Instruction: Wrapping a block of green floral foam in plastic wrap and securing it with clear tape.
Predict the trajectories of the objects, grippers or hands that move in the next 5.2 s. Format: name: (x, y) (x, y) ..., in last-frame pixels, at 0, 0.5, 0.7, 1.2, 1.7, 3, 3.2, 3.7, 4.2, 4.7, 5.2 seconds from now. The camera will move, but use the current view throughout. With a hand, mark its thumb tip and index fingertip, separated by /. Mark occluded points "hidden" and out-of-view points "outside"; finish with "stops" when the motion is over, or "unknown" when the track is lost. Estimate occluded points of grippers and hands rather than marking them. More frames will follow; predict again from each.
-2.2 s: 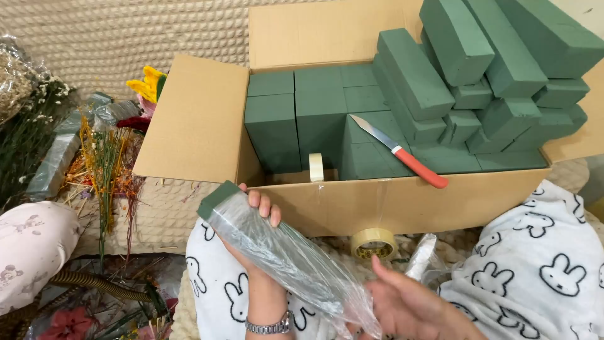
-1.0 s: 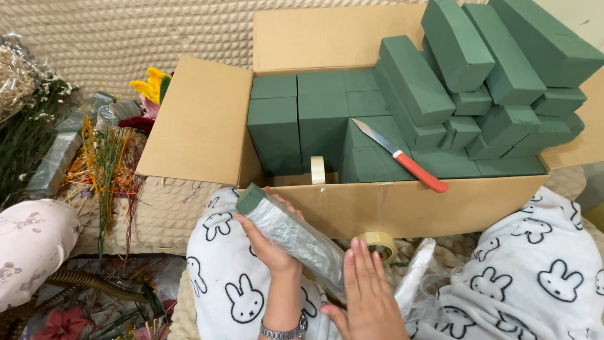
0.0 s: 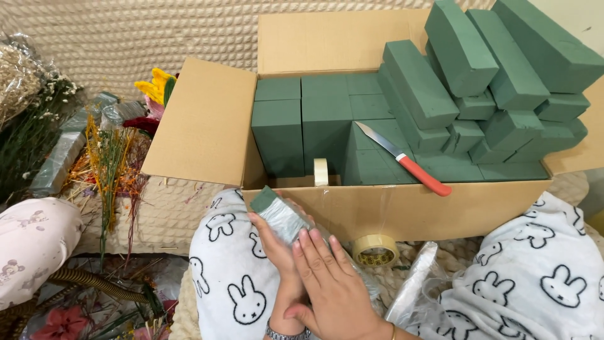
plastic-wrapped green foam block: (297, 234) (311, 237) (316, 238) (318, 244) (311, 249) (317, 263) (306, 261) (306, 259) (312, 252) (323, 247) (332, 252)
roll of clear tape: (321, 172) (321, 172) (321, 172) (321, 172) (321, 172) (321, 172) (322, 171) (319, 169) (324, 151) (354, 148) (342, 178)
left hand: (250, 218)/(277, 196) (246, 220)/(280, 203) (249, 221)/(284, 207) (264, 220)/(280, 197) (241, 213)/(277, 189) (287, 197)/(326, 196) (271, 196)/(310, 198) (267, 198)/(304, 196) (263, 200)/(302, 195) (275, 206)/(284, 191) (285, 210)/(294, 197)
right hand: (281, 307)/(296, 243) (268, 302)/(270, 243) (281, 291)/(270, 246) (269, 326)/(259, 265) (287, 317)/(281, 261) (357, 169)/(345, 156) (321, 168)/(334, 160) (320, 177)/(325, 153) (324, 178)/(328, 127) (341, 177)/(370, 115) (324, 212)/(356, 151)

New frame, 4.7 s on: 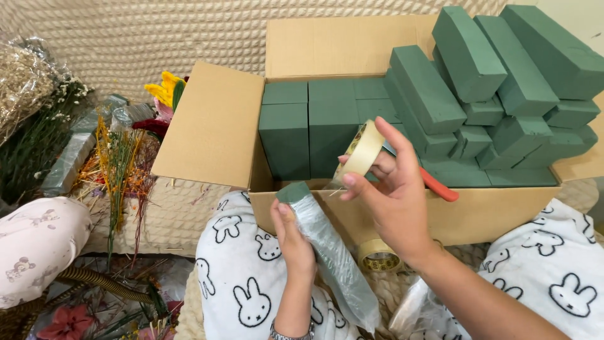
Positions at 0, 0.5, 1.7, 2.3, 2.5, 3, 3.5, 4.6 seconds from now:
plastic-wrapped green foam block: (327, 252) (337, 257) (336, 254) (334, 253) (333, 253) (337, 253) (334, 244) (339, 241)
roll of clear tape: (360, 154) (347, 184) (358, 185) (356, 180) (357, 180) (335, 185) (321, 192) (307, 181)
left hand: (280, 211)/(289, 196) (289, 214)/(298, 202) (289, 216)/(295, 201) (288, 217)/(291, 202) (288, 218)/(292, 202) (280, 222)/(292, 201) (281, 253)/(301, 229) (296, 246)/(307, 230)
right hand: (347, 182)/(376, 122) (329, 218)/(362, 157) (330, 221)/(374, 175) (327, 219)/(373, 177) (328, 214)/(372, 171) (323, 212)/(353, 170) (311, 249)/(345, 174) (329, 273)/(287, 241)

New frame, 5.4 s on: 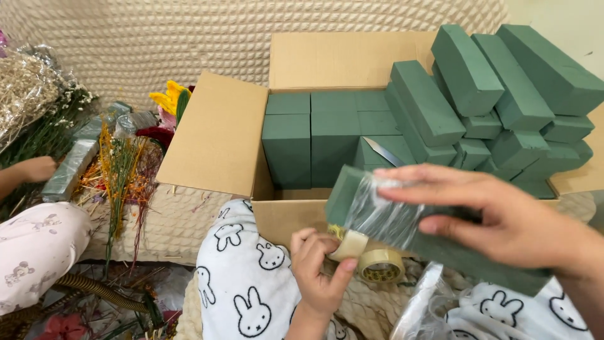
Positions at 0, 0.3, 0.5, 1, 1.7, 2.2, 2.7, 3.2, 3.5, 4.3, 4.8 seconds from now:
plastic-wrapped green foam block: (425, 227) (432, 216) (419, 220) (409, 278) (392, 299) (387, 305) (391, 301) (410, 267) (416, 264) (397, 220) (373, 192)
roll of clear tape: (347, 244) (362, 264) (366, 278) (372, 262) (365, 203) (360, 198) (346, 211) (361, 267) (370, 304) (358, 269) (341, 256)
left hand: (359, 261)/(345, 252) (371, 302)/(351, 298) (379, 322)/(353, 310) (377, 320)/(379, 288) (374, 248)/(371, 211) (368, 240)/(365, 203) (352, 209)/(352, 199) (359, 248)/(368, 210) (360, 258)/(367, 248) (358, 245)/(352, 227) (335, 232)/(326, 217)
right hand: (429, 232)/(378, 199) (435, 215)/(387, 184) (423, 223)/(374, 196) (408, 284)/(391, 283) (396, 314)/(381, 283) (395, 323)/(355, 299) (403, 325)/(381, 318) (432, 298)/(415, 272) (439, 287)/(421, 258) (403, 235)/(390, 218) (360, 272)/(362, 249)

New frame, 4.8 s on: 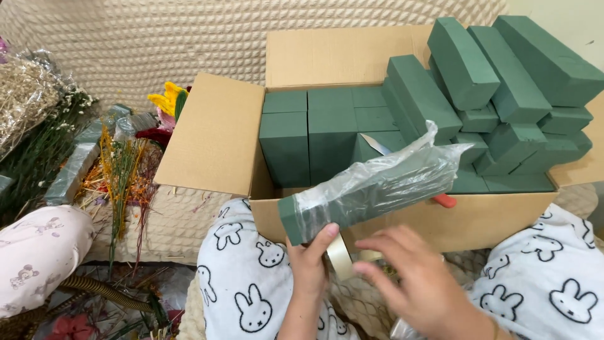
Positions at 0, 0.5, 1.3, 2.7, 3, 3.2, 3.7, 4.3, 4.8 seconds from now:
plastic-wrapped green foam block: (370, 191) (342, 185) (383, 228) (375, 247) (340, 215) (340, 206) (374, 249) (358, 290) (352, 216)
roll of clear tape: (339, 255) (354, 265) (424, 116) (362, 218) (360, 271) (379, 271) (447, 164) (379, 246) (428, 224)
left hand: (332, 231)/(324, 217) (316, 227)/(305, 207) (337, 250)/(332, 220) (312, 267)/(308, 222) (295, 244)/(282, 210) (301, 239)/(285, 212) (316, 269)/(305, 230) (299, 288)/(312, 242) (376, 267)/(360, 225)
right hand: (357, 270)/(359, 248) (366, 319)/(357, 301) (404, 172)/(419, 138) (389, 280)/(365, 270) (372, 317)/(355, 306) (391, 324)/(375, 304) (434, 222)/(430, 167) (389, 273)/(361, 255) (391, 259)/(377, 216)

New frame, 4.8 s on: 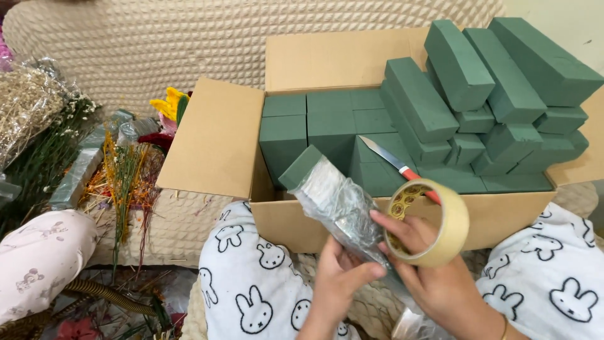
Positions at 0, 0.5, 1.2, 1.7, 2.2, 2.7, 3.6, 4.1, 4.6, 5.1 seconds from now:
plastic-wrapped green foam block: (351, 215) (345, 224) (347, 225) (353, 237) (326, 230) (315, 228) (328, 233) (332, 235) (334, 238) (365, 213)
roll of clear tape: (427, 223) (424, 214) (420, 204) (422, 211) (379, 189) (351, 175) (349, 168) (348, 171) (353, 178) (407, 180)
left hand: (376, 266)/(360, 225) (373, 255)/(358, 231) (365, 259)/(351, 229) (366, 270)/(354, 240) (337, 251)/(321, 242) (326, 244)/(312, 234) (337, 251)/(331, 240) (336, 251)/(333, 262) (325, 253)/(324, 265) (378, 277)/(364, 246)
right hand: (391, 258)/(375, 216) (391, 250)/(381, 211) (392, 246)/(381, 215) (406, 249)/(401, 204) (402, 283)/(387, 268) (386, 308)/(388, 285) (401, 267)/(385, 269) (405, 268)/(386, 282) (393, 270)/(382, 280) (388, 271)/(428, 226)

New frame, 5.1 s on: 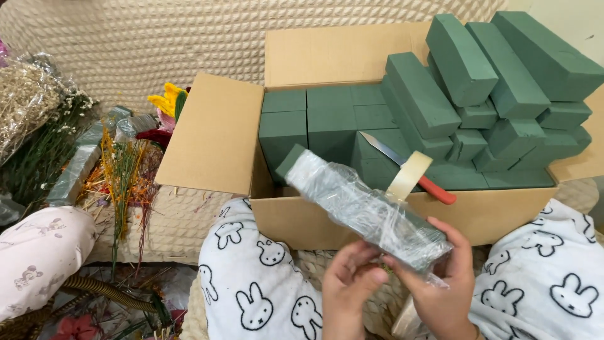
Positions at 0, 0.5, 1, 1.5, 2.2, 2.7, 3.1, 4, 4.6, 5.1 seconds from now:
plastic-wrapped green foam block: (366, 210) (366, 204) (353, 194) (370, 201) (467, 299) (479, 296) (438, 202) (366, 178) (360, 186) (377, 192)
roll of clear tape: (409, 176) (435, 201) (414, 254) (403, 270) (382, 242) (374, 233) (363, 205) (364, 285) (366, 263) (378, 281)
left hand: (379, 273)/(364, 243) (370, 261)/(372, 237) (326, 249)/(332, 221) (313, 243)/(334, 227) (356, 277)/(380, 276) (377, 295)/(365, 282) (360, 256)/(359, 254) (305, 227)/(322, 209) (304, 234)/(314, 214) (313, 234)/(327, 224)
right hand: (389, 268)/(430, 223) (376, 273)/(411, 255) (378, 298)/(383, 281) (425, 285)/(391, 266) (396, 224)/(355, 228) (412, 220)/(355, 220) (362, 179)/(345, 213) (371, 283)/(359, 316) (354, 260)/(356, 247) (358, 264)/(358, 263)

